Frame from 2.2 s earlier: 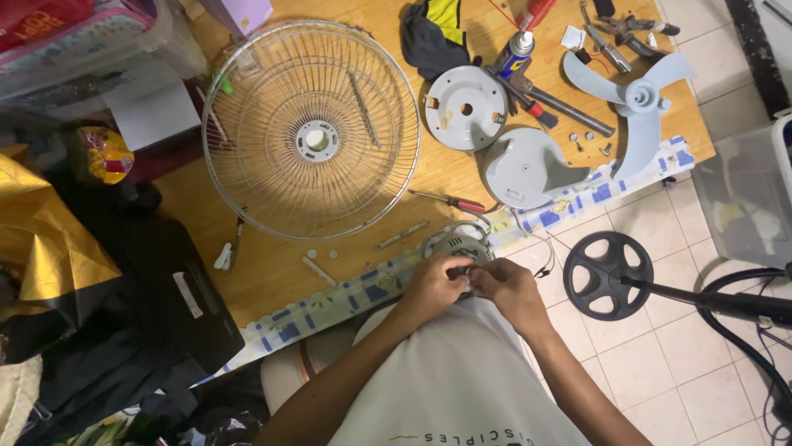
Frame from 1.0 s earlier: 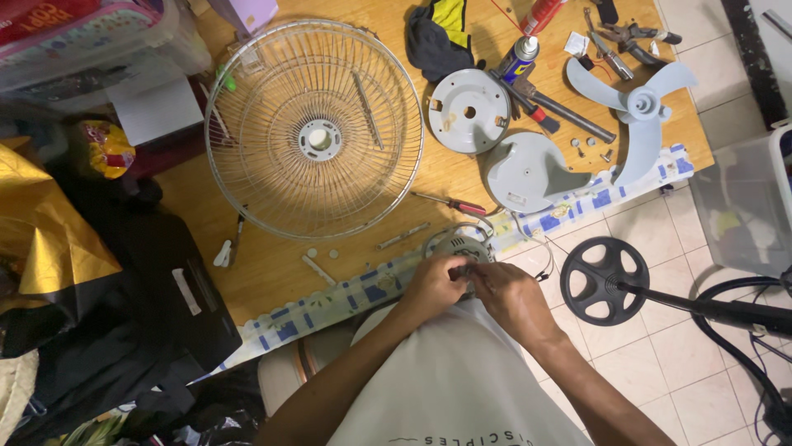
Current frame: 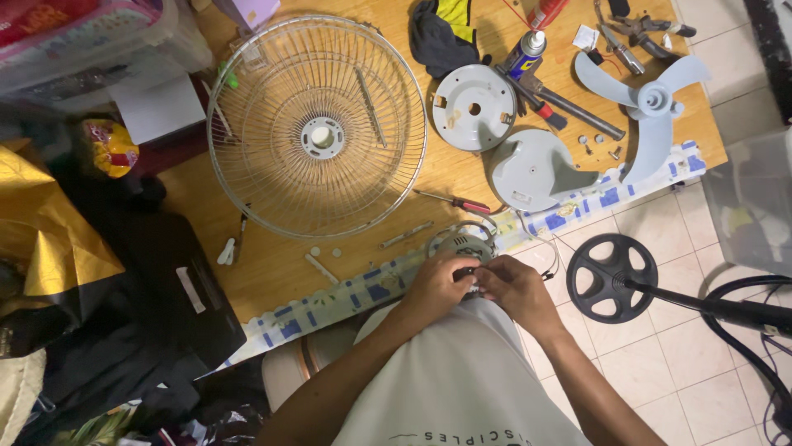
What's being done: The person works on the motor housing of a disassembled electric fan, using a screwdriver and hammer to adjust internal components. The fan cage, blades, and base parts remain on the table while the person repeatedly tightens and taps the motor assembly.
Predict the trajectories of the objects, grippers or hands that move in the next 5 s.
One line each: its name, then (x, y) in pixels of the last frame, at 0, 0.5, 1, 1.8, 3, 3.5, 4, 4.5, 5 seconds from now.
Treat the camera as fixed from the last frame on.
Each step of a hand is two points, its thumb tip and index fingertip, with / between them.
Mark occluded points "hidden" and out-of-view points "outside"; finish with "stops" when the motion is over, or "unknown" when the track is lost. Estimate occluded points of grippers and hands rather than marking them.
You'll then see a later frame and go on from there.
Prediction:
red-handled screwdriver: (455, 201) (455, 198) (456, 175) (510, 283) (501, 277) (483, 275) (477, 268) (485, 270) (487, 271)
right hand: (480, 273)/(478, 275) (472, 203)/(480, 189) (470, 189)/(471, 181) (544, 309)/(537, 288) (537, 300)/(526, 281) (528, 306)/(503, 280) (524, 292)/(503, 273) (517, 287)/(522, 284) (525, 294)/(522, 286)

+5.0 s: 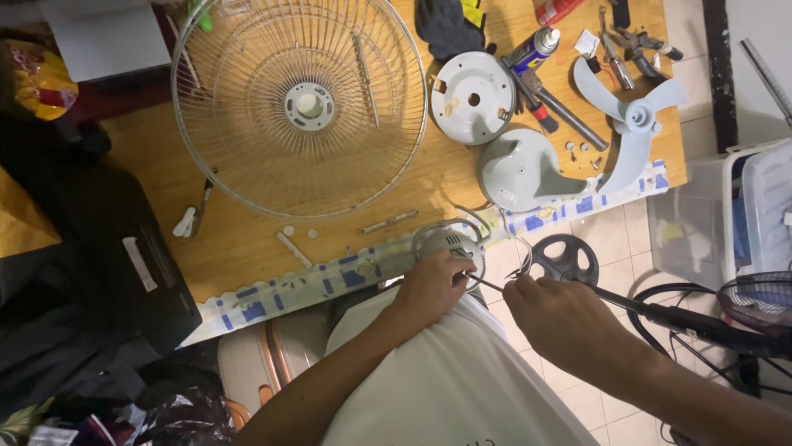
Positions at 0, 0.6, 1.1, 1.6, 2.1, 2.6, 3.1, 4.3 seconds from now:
red-handled screwdriver: (505, 291) (507, 295) (507, 301) (507, 295) (507, 307) (510, 303) (516, 294) (516, 295)
right hand: (522, 311)/(520, 302) (522, 319)/(522, 308) (518, 323)/(513, 307) (530, 317)/(518, 306) (508, 332)/(507, 305) (522, 325)/(519, 302) (526, 308)/(531, 287) (523, 309)/(536, 300)

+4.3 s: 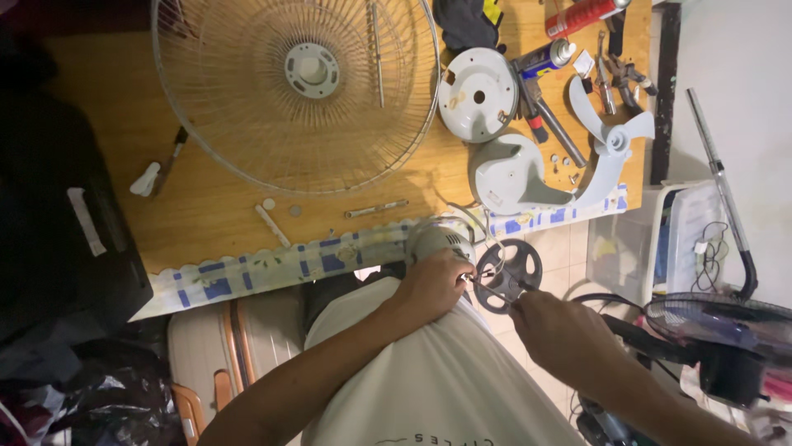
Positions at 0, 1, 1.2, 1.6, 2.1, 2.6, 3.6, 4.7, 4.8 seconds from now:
left hand: (464, 282)/(472, 277) (464, 275)/(472, 271) (464, 277)/(472, 271) (464, 280)/(470, 275) (461, 280)/(470, 270) (460, 277)/(469, 273) (460, 279)/(471, 272) (461, 278)/(472, 263) (462, 275)/(473, 261)
right hand: (516, 316)/(527, 309) (515, 327)/(502, 298) (507, 319)/(504, 302) (510, 310)/(505, 297) (515, 310)/(502, 305) (511, 326)/(509, 297) (529, 297)/(524, 277) (516, 303)/(522, 309) (517, 302)/(523, 309)

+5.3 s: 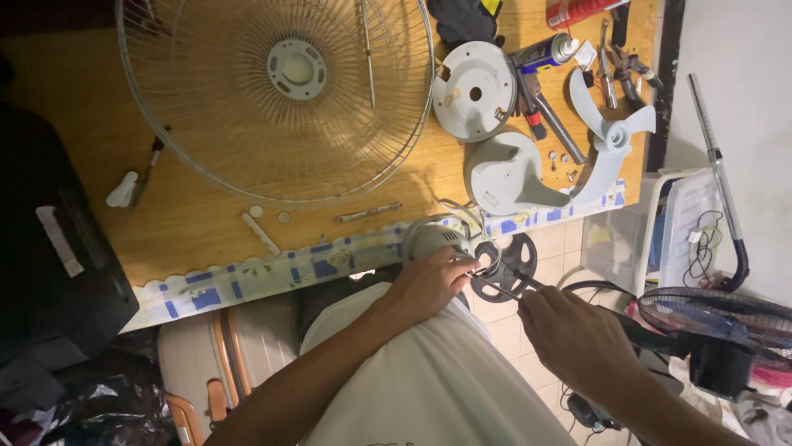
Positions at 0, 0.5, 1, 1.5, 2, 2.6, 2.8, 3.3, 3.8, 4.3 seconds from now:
grey fan motor housing: (437, 247) (435, 243) (435, 243) (439, 252) (443, 254) (427, 244) (416, 234) (415, 212) (405, 198) (405, 198)
red-handled screwdriver: (519, 300) (518, 299) (513, 294) (519, 296) (484, 261) (442, 207) (433, 203) (431, 191) (430, 186) (436, 184)
small grey link arm: hidden hidden hidden hidden hidden (422, 221) (413, 205) (394, 179) (385, 159) (376, 138)
left hand: (467, 280)/(479, 265) (464, 278)/(473, 263) (463, 274)/(472, 260) (462, 276)/(470, 260) (457, 270)/(462, 250) (443, 233)/(447, 217) (439, 209)/(436, 197) (414, 178)/(412, 175) (397, 135)/(394, 128) (385, 131)/(379, 107)
right hand: (523, 317)/(532, 308) (528, 313)/(531, 296) (527, 311)/(532, 295) (547, 322)/(533, 307) (511, 283)/(495, 269) (467, 219)/(453, 209) (459, 214)/(445, 205) (457, 193)/(445, 184) (457, 186)/(445, 179) (464, 185)/(451, 179)

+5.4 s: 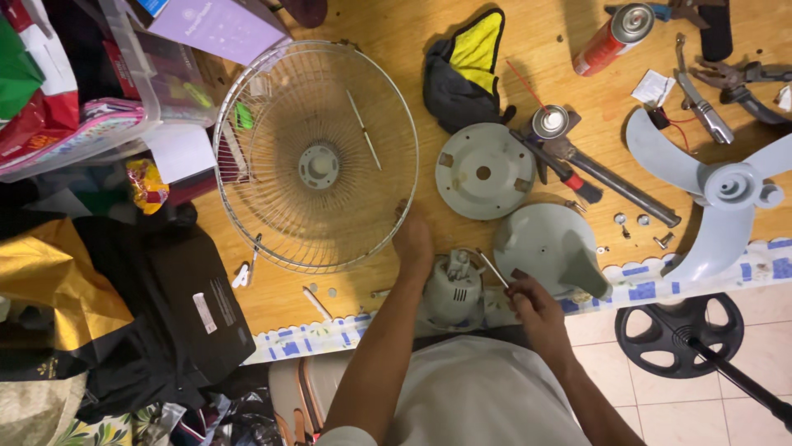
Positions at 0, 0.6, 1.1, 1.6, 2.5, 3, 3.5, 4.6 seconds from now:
grey fan motor housing: (453, 291) (453, 291) (453, 291) (452, 311) (446, 362) (436, 388) (432, 386) (446, 389)
red-handled screwdriver: (507, 286) (500, 292) (502, 324) stops
left hand: (415, 210)/(412, 205) (429, 253)/(426, 247) (440, 334)/(445, 319) (447, 282)/(431, 257) (443, 403)/(438, 370) (422, 430)/(423, 408) (422, 428)/(415, 403) (432, 433)/(432, 413)
right hand: (518, 295)/(511, 290) (499, 309)/(505, 297) (453, 340)/(455, 327) (491, 308)/(490, 303) (474, 401)/(473, 391) (445, 438)/(445, 426) outside/(453, 435) (456, 435)/(451, 424)

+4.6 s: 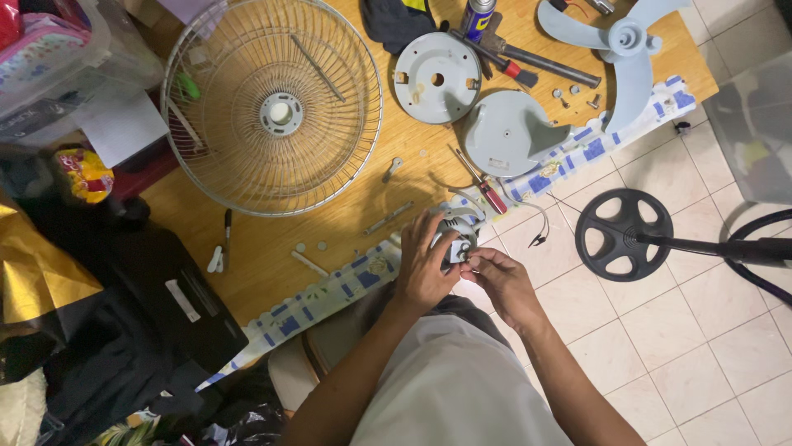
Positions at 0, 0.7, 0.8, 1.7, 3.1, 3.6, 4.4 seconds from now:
grey fan motor housing: (453, 240) (452, 238) (452, 238) (451, 237) (446, 233) (444, 227) (441, 228)
left hand: (458, 264)/(454, 233) (462, 259)/(455, 233) (459, 262)/(455, 233) (459, 258)/(452, 229) (458, 258)/(457, 237) (455, 249)/(453, 231) (450, 240)/(443, 231)
right hand: (478, 260)/(470, 257) (468, 265)/(467, 254) (466, 266)/(466, 253) (465, 261)/(465, 249) (458, 250)/(464, 239) (461, 242)/(466, 239) (462, 237)/(458, 236)

